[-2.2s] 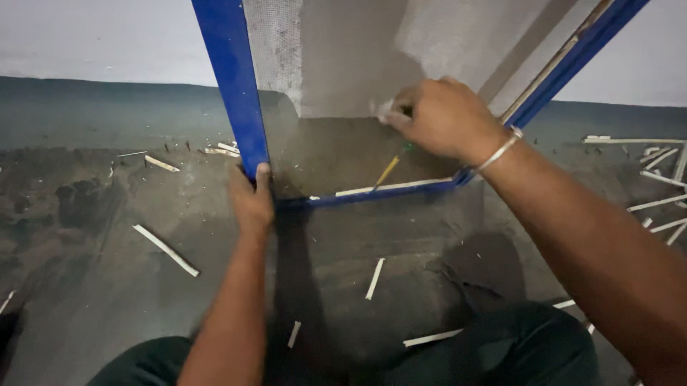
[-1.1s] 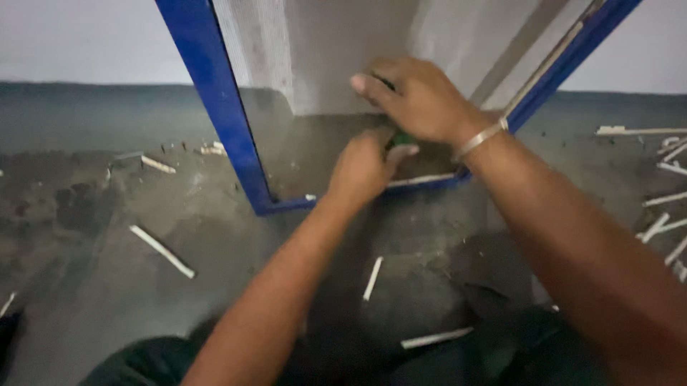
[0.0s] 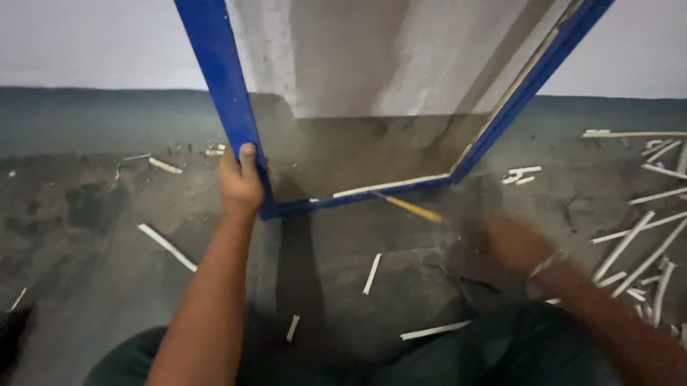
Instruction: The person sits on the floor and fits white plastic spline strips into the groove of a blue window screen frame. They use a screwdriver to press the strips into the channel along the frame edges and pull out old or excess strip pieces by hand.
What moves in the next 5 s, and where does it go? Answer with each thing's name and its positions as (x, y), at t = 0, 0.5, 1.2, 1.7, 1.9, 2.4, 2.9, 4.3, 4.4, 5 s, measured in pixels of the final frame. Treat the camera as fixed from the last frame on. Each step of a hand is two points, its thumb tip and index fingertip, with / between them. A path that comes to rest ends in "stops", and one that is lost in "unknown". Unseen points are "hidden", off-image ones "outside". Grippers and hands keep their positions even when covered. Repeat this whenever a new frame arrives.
blue window frame: (365, 86) (366, 100) (355, 103) (357, 101) (348, 102) (329, 112) (324, 93) (340, 115) (341, 119) (336, 121)
screwdriver with green handle and yellow shaft: (438, 219) (444, 227) (445, 198) (441, 221) (435, 205) (404, 193) (406, 237) (409, 254) (405, 262) (367, 253)
left hand: (248, 143)/(253, 146) (239, 151)/(247, 155) (226, 153)/(236, 163) (225, 154)/(233, 163) (206, 151)/(220, 163) (168, 142)/(188, 158) (176, 136)/(193, 151) (189, 151)/(203, 167) (186, 154)/(203, 167) (184, 157)/(200, 169)
right hand: (474, 246)/(474, 233) (478, 243)/(470, 237) (486, 207)/(477, 198) (482, 243)/(478, 234) (487, 220)/(471, 211) (456, 201)/(452, 199) (441, 252)/(440, 251) (434, 274)/(429, 265) (432, 272)/(424, 263) (402, 269)/(388, 252)

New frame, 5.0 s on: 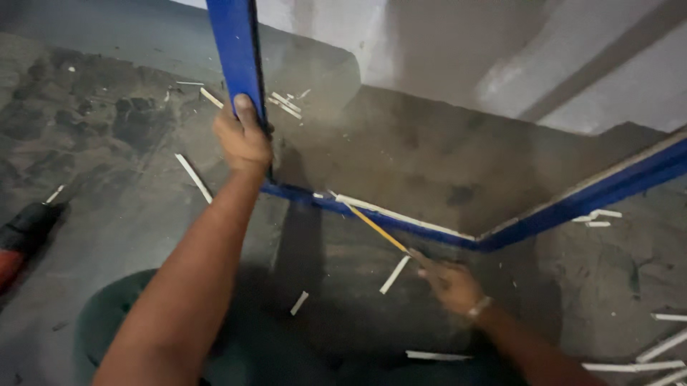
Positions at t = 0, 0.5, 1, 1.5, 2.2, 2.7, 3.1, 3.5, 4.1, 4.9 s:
blue window frame: (413, 96) (420, 99) (418, 89) (385, 82) (382, 73) (377, 77) (367, 80) (363, 80) (367, 75) (365, 89)
screwdriver with green handle and yellow shaft: (397, 244) (418, 251) (618, 243) (527, 201) (522, 196) (525, 200) (522, 198) (517, 195) (514, 193) (519, 197)
white plastic strip piece: (374, 208) (374, 208) (374, 208) (385, 208) (379, 208) (380, 211) (397, 219) (417, 229) (448, 222) (506, 270)
left hand: (243, 96)/(254, 112) (247, 102)/(256, 115) (303, 166)/(291, 160) (339, 187)/(321, 189) (323, 174)/(308, 181) (311, 186)/(320, 177) (504, 176)/(498, 168) (349, 212)/(362, 189) (453, 216)/(450, 213) (496, 243)/(506, 225)
right hand: (429, 272)/(420, 250) (452, 287)/(453, 266) (543, 236)/(532, 238) (488, 216)/(487, 217) (486, 211)/(492, 203) (488, 214)/(495, 209) (485, 214)/(488, 213) (482, 211)/(487, 207) (481, 213)/(485, 206) (485, 222)/(483, 219)

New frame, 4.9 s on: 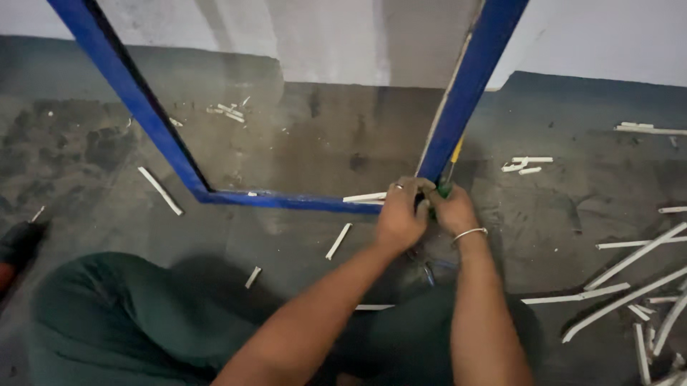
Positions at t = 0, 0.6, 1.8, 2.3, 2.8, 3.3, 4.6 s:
blue window frame: (301, 91) (301, 96) (275, 99) (263, 94) stops
screwdriver with green handle and yellow shaft: (454, 161) (454, 160) (359, 221) (323, 197) (367, 228) (455, 220) (405, 154)
white plastic strip piece: (374, 196) (298, 258) (219, 250) stops
left hand: (424, 200)/(427, 181) (350, 271)/(354, 247) (256, 200)/(246, 197) (256, 198)/(256, 193) (210, 180)/(218, 180) (302, 217)/(296, 206) (423, 166)/(421, 152)
right hand: (427, 189)/(429, 188) (423, 186)/(429, 194) (409, 248)/(416, 233) (369, 198)/(374, 198) (422, 239)/(420, 224) (514, 248)/(521, 226) (451, 262)/(449, 233)

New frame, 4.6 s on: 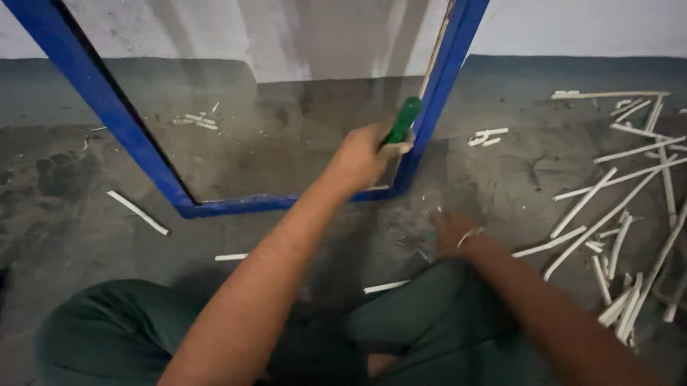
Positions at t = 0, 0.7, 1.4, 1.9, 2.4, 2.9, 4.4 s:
blue window frame: (274, 96) (274, 96) (274, 96) (274, 96) (274, 82) (274, 94) (275, 85)
screwdriver with green handle and yellow shaft: (393, 137) (387, 129) (393, 130) (391, 134) (387, 147) (394, 191) (379, 249)
blue-handled pliers: hidden (505, 146) (444, 99) (460, 125) (465, 236) stops
left hand: (407, 147)/(402, 135) (402, 141)/(393, 125) (407, 137)/(400, 119) (388, 147)/(381, 133) (317, 207)/(305, 190) (317, 202)/(306, 186) (325, 199)/(308, 176)
right hand: (435, 235)/(429, 209) (501, 163)/(501, 133) (487, 115)/(488, 75) (474, 163)/(479, 154) (438, 132)/(439, 116) (409, 198)/(403, 187) (389, 315)/(373, 275)

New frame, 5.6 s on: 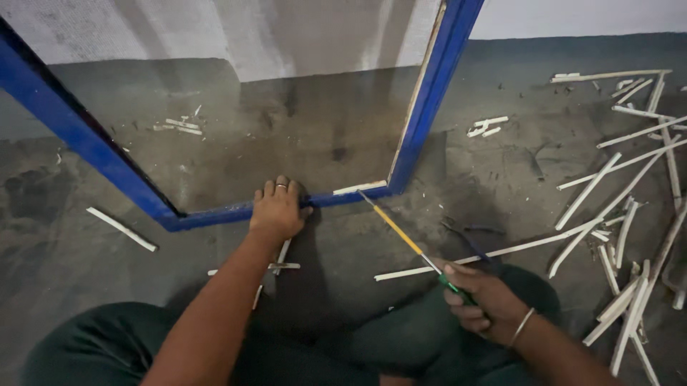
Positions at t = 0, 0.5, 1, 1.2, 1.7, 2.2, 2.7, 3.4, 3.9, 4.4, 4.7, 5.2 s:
blue window frame: (263, 96) (265, 93) (265, 98) (264, 94) (257, 95) (248, 71) (234, 71) (238, 81) (235, 80) (241, 89) (246, 81) (242, 65)
screwdriver with green handle and yellow shaft: (416, 250) (464, 229) (456, 202) (440, 189) (416, 179) (530, 162) (405, 163) (403, 167) (404, 163) (404, 166) stops
short white plastic strip piece: (360, 188) (360, 188) (360, 188) (360, 189) (354, 181) (339, 174) (312, 168) (304, 192) (310, 186) (336, 189) (341, 263) (325, 252)
left hand: (310, 211)/(295, 186) (311, 209)/(296, 184) (311, 212)/(298, 189) (309, 214)/(295, 188) (308, 219)/(292, 188) (325, 201)/(302, 183) (321, 171)/(307, 184) (292, 184)/(297, 199) (299, 177)/(285, 182) (366, 196)/(357, 186) (379, 251)/(370, 249) (55, 126)/outside
right hand: (453, 269)/(439, 271) (498, 260)/(499, 249) (493, 225)/(498, 211) (468, 195)/(467, 184) (444, 186)/(445, 171) (496, 160)/(504, 152) (380, 166)/(385, 155) (382, 165)/(393, 149) (381, 166)/(391, 152) (384, 166)/(395, 151) (382, 165)/(394, 149) (384, 164)/(391, 157)

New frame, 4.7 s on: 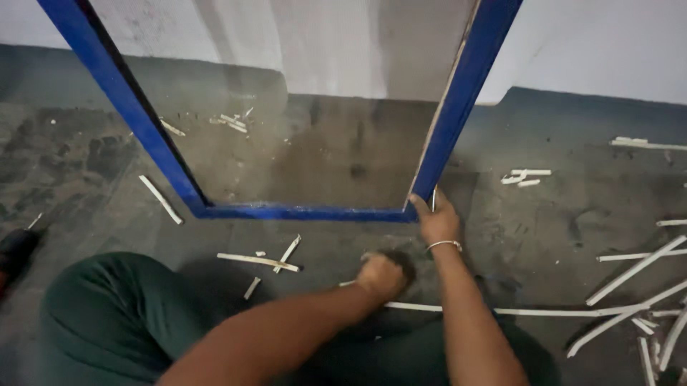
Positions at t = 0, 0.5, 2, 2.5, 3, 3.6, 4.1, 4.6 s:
blue window frame: (301, 96) (302, 83) (390, 88) (354, 78) (324, 72) stops
screwdriver with green handle and yellow shaft: (435, 200) (433, 205) (442, 234) (438, 235) (382, 241) (279, 146) (257, 122) (261, 123)
blue-handled pliers: (496, 285) (496, 285) (496, 285) (496, 285) (496, 285) (496, 285) (451, 249) (462, 253)
short white plastic strip piece: (349, 283) (330, 265) stops
left hand: (391, 282)/(383, 277) (136, 105)/(94, 103) unknown
right hand: (410, 196)/(426, 182) (412, 195)/(422, 190) (444, 199)/(454, 205) (418, 224)/(417, 224) (380, 262)/(377, 254) (485, 292)/(492, 269) (456, 259)/(462, 255) (467, 263)/(480, 266)

